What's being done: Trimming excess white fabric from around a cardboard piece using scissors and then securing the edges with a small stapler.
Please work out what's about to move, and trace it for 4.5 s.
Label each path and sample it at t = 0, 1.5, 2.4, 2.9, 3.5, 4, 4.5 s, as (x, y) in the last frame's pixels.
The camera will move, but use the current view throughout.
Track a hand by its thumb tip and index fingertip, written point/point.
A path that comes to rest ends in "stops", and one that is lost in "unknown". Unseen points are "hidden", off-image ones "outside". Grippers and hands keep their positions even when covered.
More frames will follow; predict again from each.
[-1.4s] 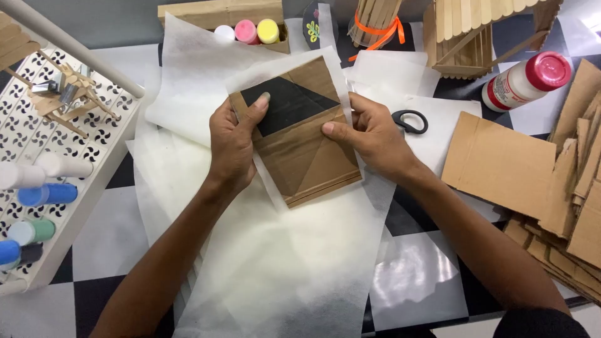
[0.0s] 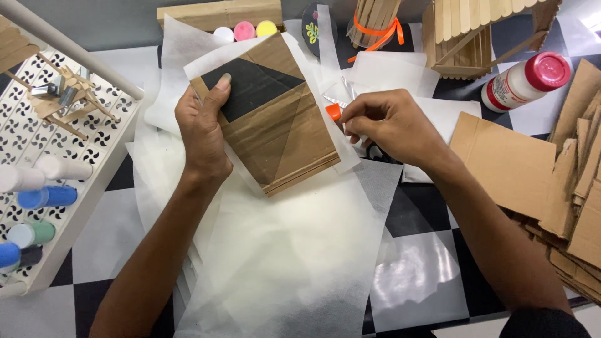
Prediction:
cardboard piece with black patch: (266, 115) (319, 145) (317, 151) (318, 158) (317, 157) (318, 171) (327, 176)
small white fabric piece: (269, 113) (319, 136) (314, 143) (315, 150) (314, 150) (315, 162) (321, 167)
left hand: (226, 73)/(226, 70) (296, 118)/(303, 97) (281, 106)/(287, 89) (277, 106)/(281, 85) (279, 107)/(277, 84) (280, 113)/(281, 95) (287, 114)/(285, 103)
right hand: (346, 125)/(337, 121) (356, 90)/(359, 76) (350, 95)/(347, 75) (350, 101)/(347, 75) (350, 102)/(348, 80) (350, 102)/(349, 93) (353, 104)/(350, 95)

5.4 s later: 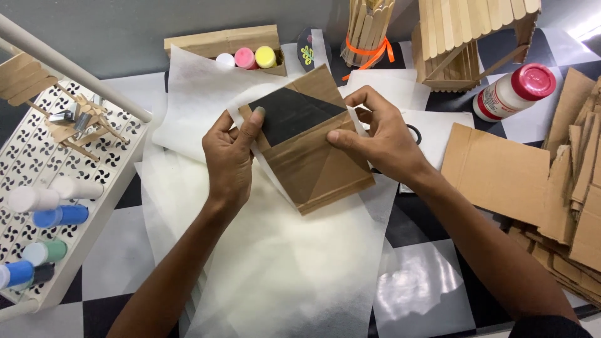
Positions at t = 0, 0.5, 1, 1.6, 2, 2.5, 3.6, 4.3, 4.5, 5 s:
cardboard piece with black patch: (308, 139) (315, 126) (327, 115) (303, 103) (286, 132) (298, 139) (318, 158) (307, 151) (305, 150) (315, 154)
small white fabric piece: (296, 141) (284, 135) (278, 136) (351, 96) (328, 113) (324, 144) (379, 108) (311, 141) (306, 144) (313, 152)
left hand: (257, 116)/(254, 105) (252, 110)/(259, 101) (257, 115)/(249, 99) (317, 192)/(298, 115) (281, 142)/(301, 142) (280, 137)/(291, 149) (270, 129)/(281, 124) (248, 121)/(268, 116) (261, 114)/(271, 99) (285, 129)/(285, 114)
right hand: (332, 137)/(344, 111) (340, 110)/(343, 95) (357, 99)/(361, 91) (316, 160)/(313, 153) (303, 183)/(286, 164) (333, 126)/(369, 70) (358, 111)/(353, 112) (345, 125)/(352, 127) (339, 124)/(348, 127) (349, 108)/(355, 89)

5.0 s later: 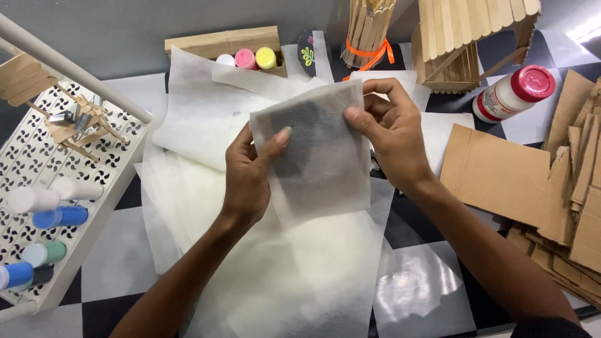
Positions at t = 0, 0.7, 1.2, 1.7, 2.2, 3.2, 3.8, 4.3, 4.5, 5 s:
cardboard piece with black patch: (316, 155) (315, 160) (310, 168) (310, 172) (315, 162) (316, 162) (322, 169) (318, 173) (314, 173) (278, 121)
small white fabric piece: (314, 152) (314, 160) (309, 167) (309, 174) (315, 165) (315, 166) (321, 171) (317, 176) (313, 175) (277, 121)
left hand: (285, 130)/(286, 114) (278, 132)/(288, 131) (270, 129)/(283, 132) (272, 128)/(270, 155) (280, 135)/(269, 96) (279, 138)/(273, 114) (282, 138)/(278, 134) (276, 131)/(273, 124) (272, 129)/(270, 122) (210, 95)/(207, 90)
right hand: (349, 109)/(355, 90) (356, 114)/(356, 96) (352, 115)/(353, 95) (353, 117)/(355, 105) (355, 116)/(355, 110) (360, 119)/(359, 110) (362, 117)/(360, 109) (351, 110)/(344, 112) (347, 107)/(341, 111) (331, 174)/(316, 142)

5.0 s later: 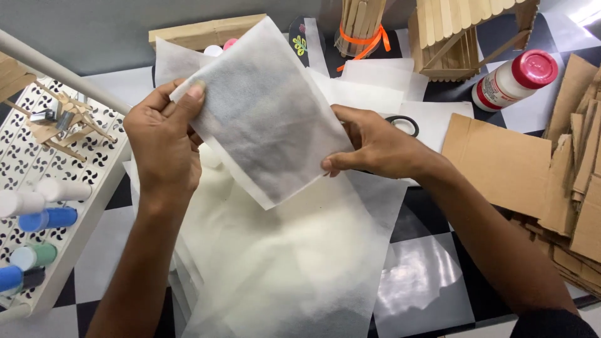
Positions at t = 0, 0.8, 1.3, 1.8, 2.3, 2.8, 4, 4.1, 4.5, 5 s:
cardboard piece with black patch: (268, 115) (267, 105) (272, 99) (275, 101) (284, 112) (314, 142) (316, 119) (316, 121) (309, 117) (310, 116)
small white fabric piece: (267, 115) (266, 105) (271, 99) (274, 100) (283, 112) (314, 146) (318, 124) stops
left hand: (195, 88)/(193, 83) (199, 86)/(193, 79) (209, 85)/(200, 75) (218, 92)/(210, 80) (237, 104)/(226, 85) (274, 146)/(264, 124) (279, 143)/(273, 127) (277, 140)/(272, 131) (270, 135)/(267, 129) (275, 134)/(276, 128)
right hand: (324, 169)/(308, 135) (325, 157)/(310, 109) (330, 152)/(312, 101) (326, 147)/(314, 120) (330, 164)/(321, 131) (365, 107)/(368, 79) (360, 101)/(367, 100) (357, 100)/(365, 98) (354, 99)/(359, 105) (352, 104)/(356, 102)

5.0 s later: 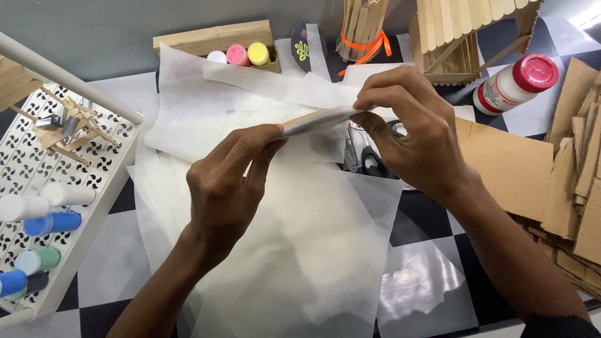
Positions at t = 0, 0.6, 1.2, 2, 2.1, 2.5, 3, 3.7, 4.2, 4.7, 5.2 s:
cardboard piece with black patch: (313, 120) (314, 119) (316, 118) (311, 119) (311, 118) (308, 119) (309, 131) (308, 142) (261, 109) (256, 107) (275, 116)
small white fabric piece: (317, 127) (317, 123) (318, 122) (317, 126) (317, 126) (312, 127) (309, 132) (307, 144) (259, 113) (254, 112) (274, 120)
left hand: (277, 138)/(278, 133) (273, 136)/(271, 121) (274, 135)/(270, 118) (268, 137)/(274, 132) (268, 137)/(273, 132) (278, 134)/(272, 132) (268, 141)/(260, 142) (260, 148)/(250, 140) (180, 89)/(174, 91) (167, 86)/(163, 90) (188, 95)/(192, 97)
right hand: (354, 108)/(358, 106) (347, 117)/(364, 102) (354, 105)/(365, 98) (354, 110)/(363, 108) (354, 111)/(363, 108) (349, 116)/(358, 113) (355, 118)/(360, 113) (357, 133)/(363, 103) (337, 164)/(325, 123) (345, 165)/(326, 114) (360, 169)/(353, 107)

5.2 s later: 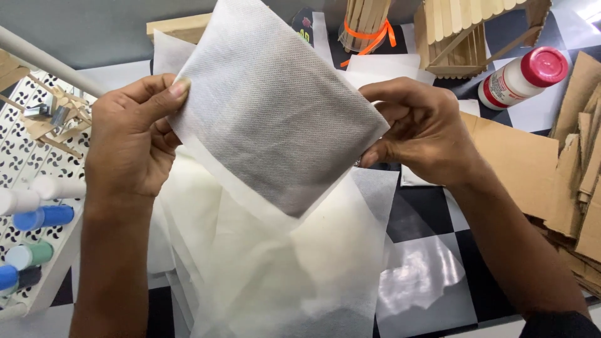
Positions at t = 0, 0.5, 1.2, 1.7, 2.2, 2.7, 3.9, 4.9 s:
cardboard piece with black patch: (276, 108) (284, 95) (268, 70) (272, 63) (304, 56) (297, 59) (259, 73) (254, 70)
small white fabric piece: (274, 112) (286, 106) (285, 104) (285, 98) (313, 92) (300, 82) (254, 91) (251, 90)
left hand: (184, 84)/(188, 87) (203, 128)/(208, 123) (268, 172)/(279, 181) (272, 170)/(283, 176) (340, 189)/(319, 176) (284, 144)/(298, 133) (298, 153)/(270, 113) (291, 147)/(269, 110)
right hand: (364, 164)/(357, 100) (386, 112)/(382, 113) (373, 123)/(370, 139) (372, 127)/(374, 143) (385, 102)/(379, 121) (378, 111)/(368, 124) (334, 140)/(327, 147) (332, 136)/(327, 142)

